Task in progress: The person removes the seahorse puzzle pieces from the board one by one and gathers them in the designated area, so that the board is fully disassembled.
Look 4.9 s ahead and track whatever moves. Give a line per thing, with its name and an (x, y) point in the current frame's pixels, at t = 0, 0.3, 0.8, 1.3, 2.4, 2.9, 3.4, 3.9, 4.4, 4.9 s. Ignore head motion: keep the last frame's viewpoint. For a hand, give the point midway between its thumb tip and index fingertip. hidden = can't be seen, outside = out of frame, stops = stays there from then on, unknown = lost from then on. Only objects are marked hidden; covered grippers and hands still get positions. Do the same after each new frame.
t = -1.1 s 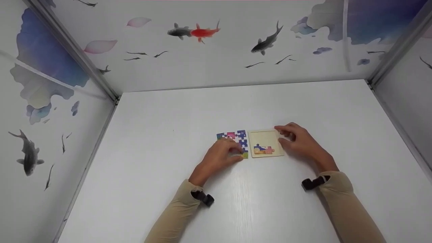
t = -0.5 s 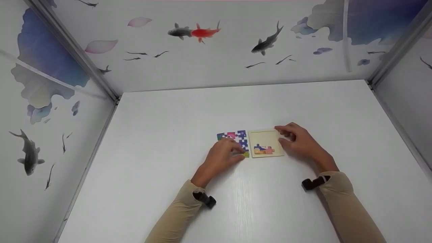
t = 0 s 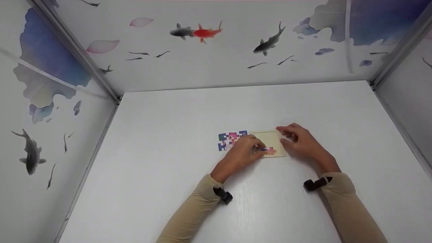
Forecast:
pink puzzle piece: (271, 151) (271, 151) (270, 151) (270, 151) (270, 147) (256, 148) (237, 153) (236, 155) hidden hidden
left hand: (268, 151) (277, 151) (277, 150) (277, 153) (279, 150) (263, 147) (242, 153) (241, 156) (244, 155) (265, 151)

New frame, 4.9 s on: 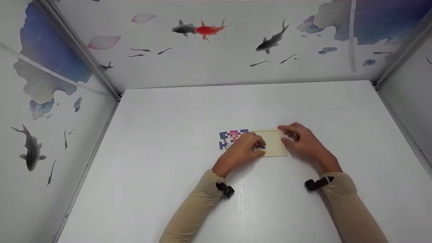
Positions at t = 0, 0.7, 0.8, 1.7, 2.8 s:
yellow and blue puzzle piece: (261, 149) hidden hidden (262, 148) (226, 152)
left hand: (267, 150) (267, 150) (266, 150) (266, 146) (230, 153)

